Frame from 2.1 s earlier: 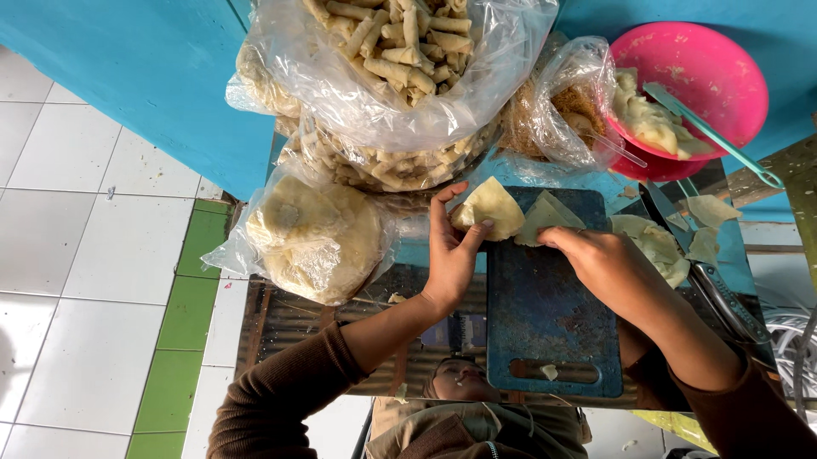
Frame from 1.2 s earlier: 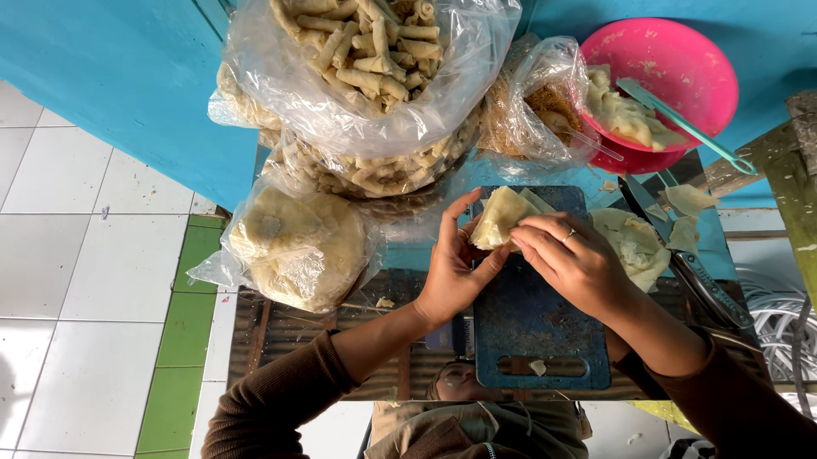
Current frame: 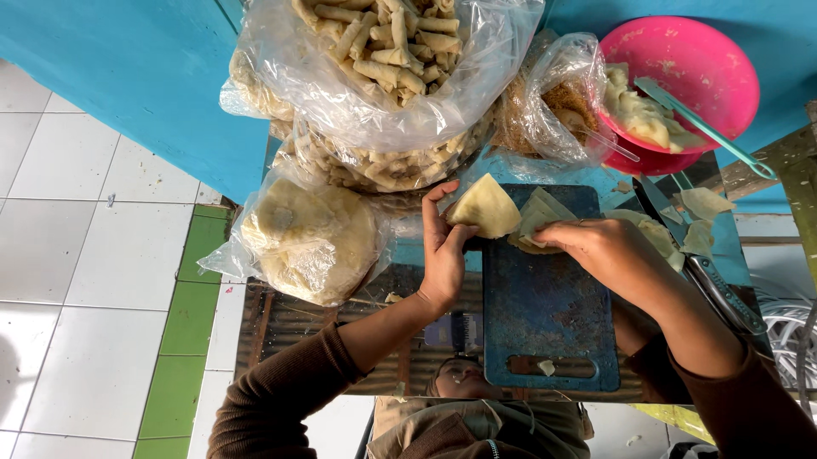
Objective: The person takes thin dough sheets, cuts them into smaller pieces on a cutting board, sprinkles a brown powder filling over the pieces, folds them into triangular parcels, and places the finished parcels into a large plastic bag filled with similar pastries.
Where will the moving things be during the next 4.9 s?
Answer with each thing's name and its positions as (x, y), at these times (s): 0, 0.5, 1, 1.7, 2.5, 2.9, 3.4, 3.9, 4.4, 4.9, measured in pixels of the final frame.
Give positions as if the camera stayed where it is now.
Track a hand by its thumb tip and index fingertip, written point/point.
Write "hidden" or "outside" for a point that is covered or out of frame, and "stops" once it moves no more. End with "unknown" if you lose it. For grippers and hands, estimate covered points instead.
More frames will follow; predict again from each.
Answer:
stack of triangular dough sheets: (485, 208) (484, 208) (475, 201) (512, 218) (509, 215) (509, 217) (503, 222) (493, 213) (492, 209) (518, 222)
thin triangular dough sheet: (534, 224) (529, 224) (525, 229) hidden hidden hidden (551, 219) stops
thin triangular dough sheet: hidden hidden hidden hidden hidden (523, 231) (576, 186) (524, 247) (540, 238) (548, 231)
left hand: (470, 226)/(454, 184) (470, 227)/(454, 183) (466, 225)/(449, 186) (504, 261)/(485, 202) (503, 247)/(484, 195) (507, 246)/(489, 197) (486, 236)/(471, 188) (477, 227)/(457, 186) (480, 225)/(458, 185) (512, 259)/(488, 199)
right hand: (557, 245)/(542, 232) (536, 247)/(529, 230) (534, 237)/(535, 218) (524, 255)/(527, 238) (524, 249)/(521, 231) (542, 235)/(543, 227) (594, 180)/(587, 168) (553, 262)/(532, 246) (548, 281)/(531, 253) (534, 257)/(535, 242)

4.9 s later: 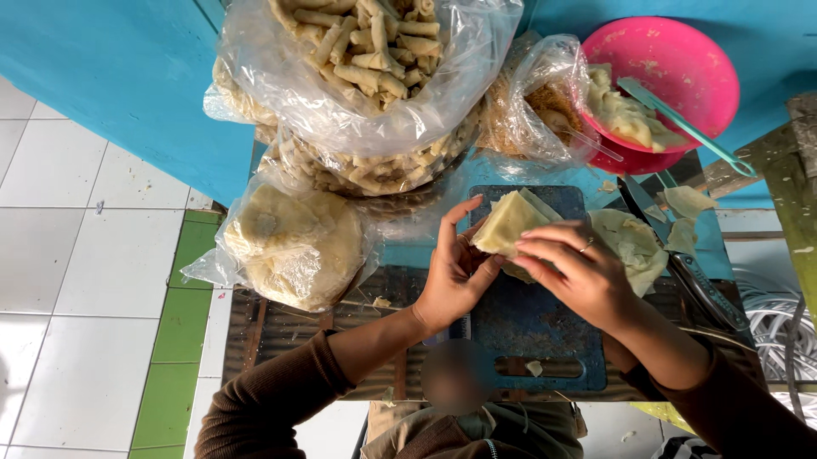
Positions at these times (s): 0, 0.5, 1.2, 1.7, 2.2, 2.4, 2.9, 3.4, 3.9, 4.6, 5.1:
stack of triangular dough sheets: (507, 223) (508, 230) (476, 218) (478, 217) (478, 218) (484, 219) (512, 234) (511, 235) (513, 235) (470, 212) (477, 215)
thin triangular dough sheet: hidden hidden hidden hidden hidden hidden hidden hidden hidden (560, 208) (522, 274)
left hand: (501, 260)/(476, 200) (506, 261)/(489, 205) (459, 229)/(446, 190) (464, 228)/(451, 189) (464, 228)/(452, 190) (474, 231)/(458, 192) (509, 272)/(492, 212) (508, 271)/(491, 210) (519, 280)/(497, 212) (461, 230)/(443, 188) (467, 229)/(448, 188)
right hand: (522, 258)/(523, 243) (536, 247)/(533, 238) (546, 268)/(540, 255) (544, 284)/(536, 269) (533, 279)/(538, 267) (537, 264)/(541, 252) (526, 266)/(527, 252) (531, 263)/(528, 252) (531, 270)/(532, 259) (580, 229)/(581, 220) (549, 306)/(544, 292)

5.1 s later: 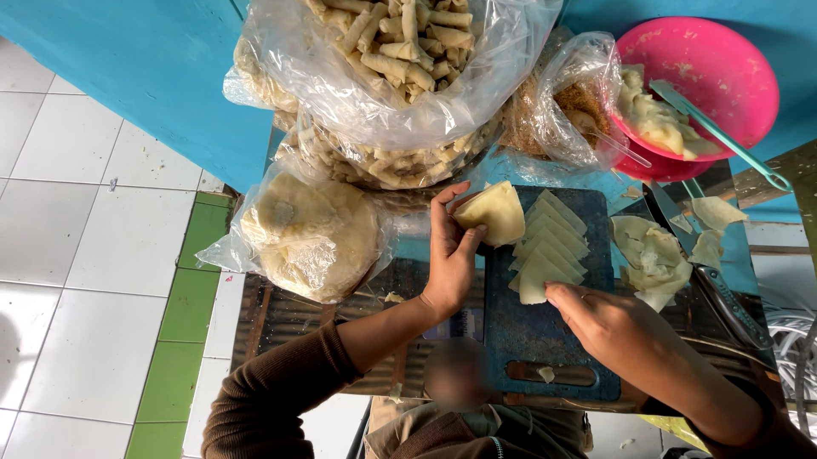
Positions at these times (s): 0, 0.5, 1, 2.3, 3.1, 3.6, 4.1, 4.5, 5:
stack of triangular dough sheets: (493, 214) (497, 216) (531, 235) (491, 217) (478, 213) (456, 202) stops
mint green spatula: (715, 133) (715, 133) (715, 133) (715, 133) (715, 133) (702, 129) (722, 102) (723, 111) (715, 109)
left hand: (481, 228)/(464, 185) (487, 232)/(468, 188) (517, 270)/(506, 209) (482, 232)/(466, 189) (467, 200)/(457, 173) (492, 233)/(495, 219) (493, 238)/(505, 226) (492, 239)/(506, 226) (496, 240)/(512, 227)
right hand: (560, 311)/(556, 296) (552, 311)/(545, 286) (537, 271)/(543, 256) (562, 330)/(547, 320) (593, 221)/(589, 202) (744, 110)/(749, 107) (761, 121)/(760, 120) (798, 134)/(774, 140) (775, 124)/(759, 127)

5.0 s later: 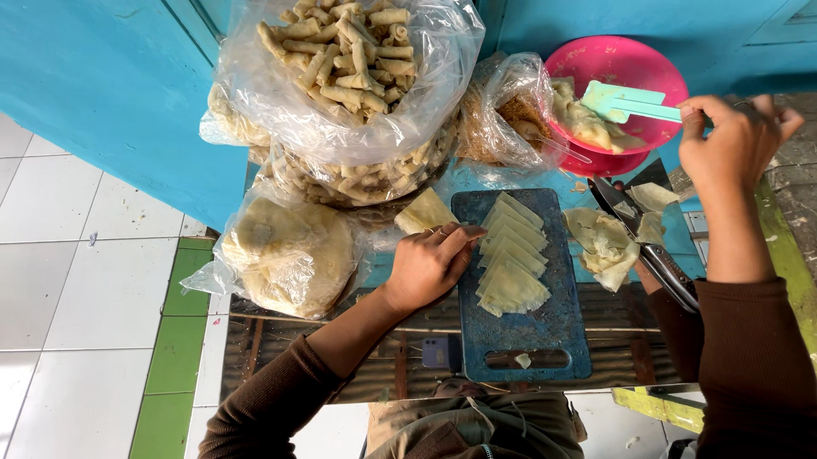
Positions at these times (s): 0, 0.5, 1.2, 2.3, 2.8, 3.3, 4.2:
mint green spatula: (647, 110) (648, 108) (647, 111) (661, 100) (639, 101) (629, 103) (632, 100)
right hand: (699, 117)/(687, 121) (698, 115)/(693, 117) (701, 120)/(689, 127) (718, 119)/(707, 113) (710, 113)/(684, 107) (702, 120)/(673, 109) (696, 125)/(669, 112)

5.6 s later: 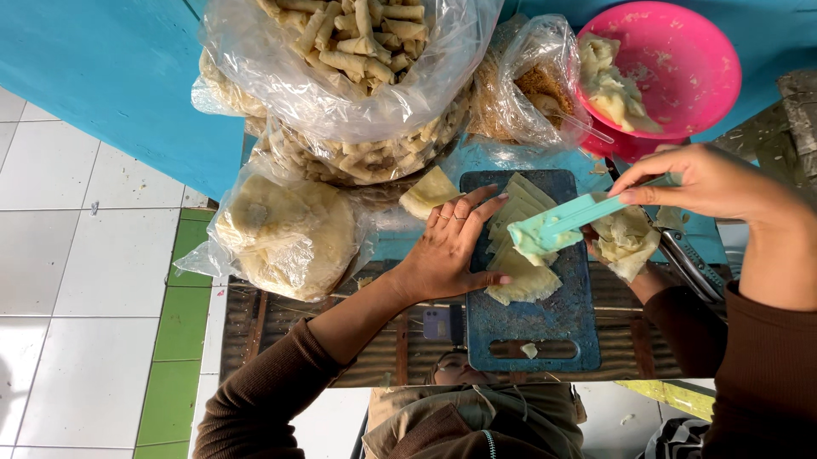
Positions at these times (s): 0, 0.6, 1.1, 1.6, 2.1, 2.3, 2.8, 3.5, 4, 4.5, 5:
mint green spatula: (590, 212) (577, 197) (578, 214) (595, 184) (595, 187) (581, 192) (606, 169) (597, 162) (581, 183) (599, 162) (594, 190)
left hand: (508, 285)/(500, 195) (510, 281)/(501, 195) (509, 281)/(500, 195) (510, 283)/(500, 193) (508, 282)/(498, 192) (507, 281)/(494, 202) (508, 280)/(499, 238) stops
right hand: (632, 203)/(616, 192) (620, 192)/(619, 178) (608, 204)/(599, 192) (627, 184)/(624, 171) (633, 184)/(632, 171) (606, 187)/(605, 177) (638, 167)/(648, 161) (644, 173)/(639, 156) (608, 182)/(590, 167) (638, 152)/(607, 155) (637, 197)/(624, 186)

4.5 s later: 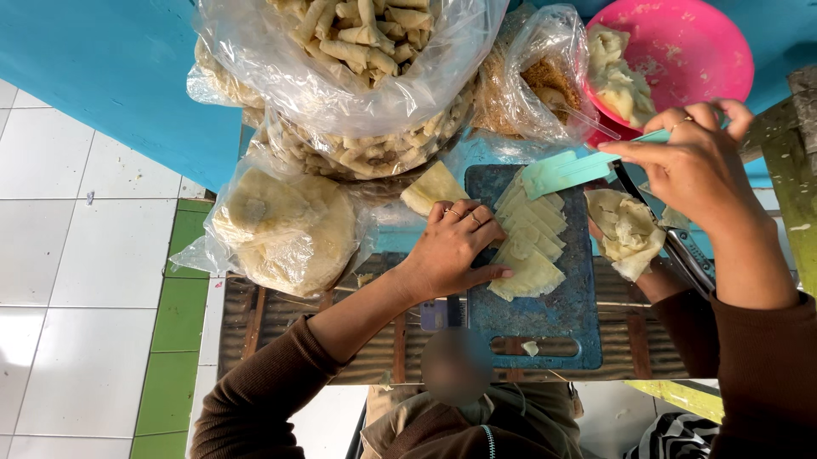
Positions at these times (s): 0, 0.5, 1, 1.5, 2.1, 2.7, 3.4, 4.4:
mint green spatula: (603, 158) (597, 186) (580, 243) (582, 199) (589, 173) (582, 182) (597, 181) (620, 185)
left hand: (509, 278)/(500, 237) (509, 277)/(497, 234) (508, 279)/(491, 223) stops
right hand: (643, 148)/(611, 151) (641, 193)/(627, 182) (613, 251)/(626, 256) (604, 209)/(612, 210) (622, 180)/(619, 180) (609, 181)/(612, 170) (627, 191)/(627, 191) (655, 187)/(656, 175)

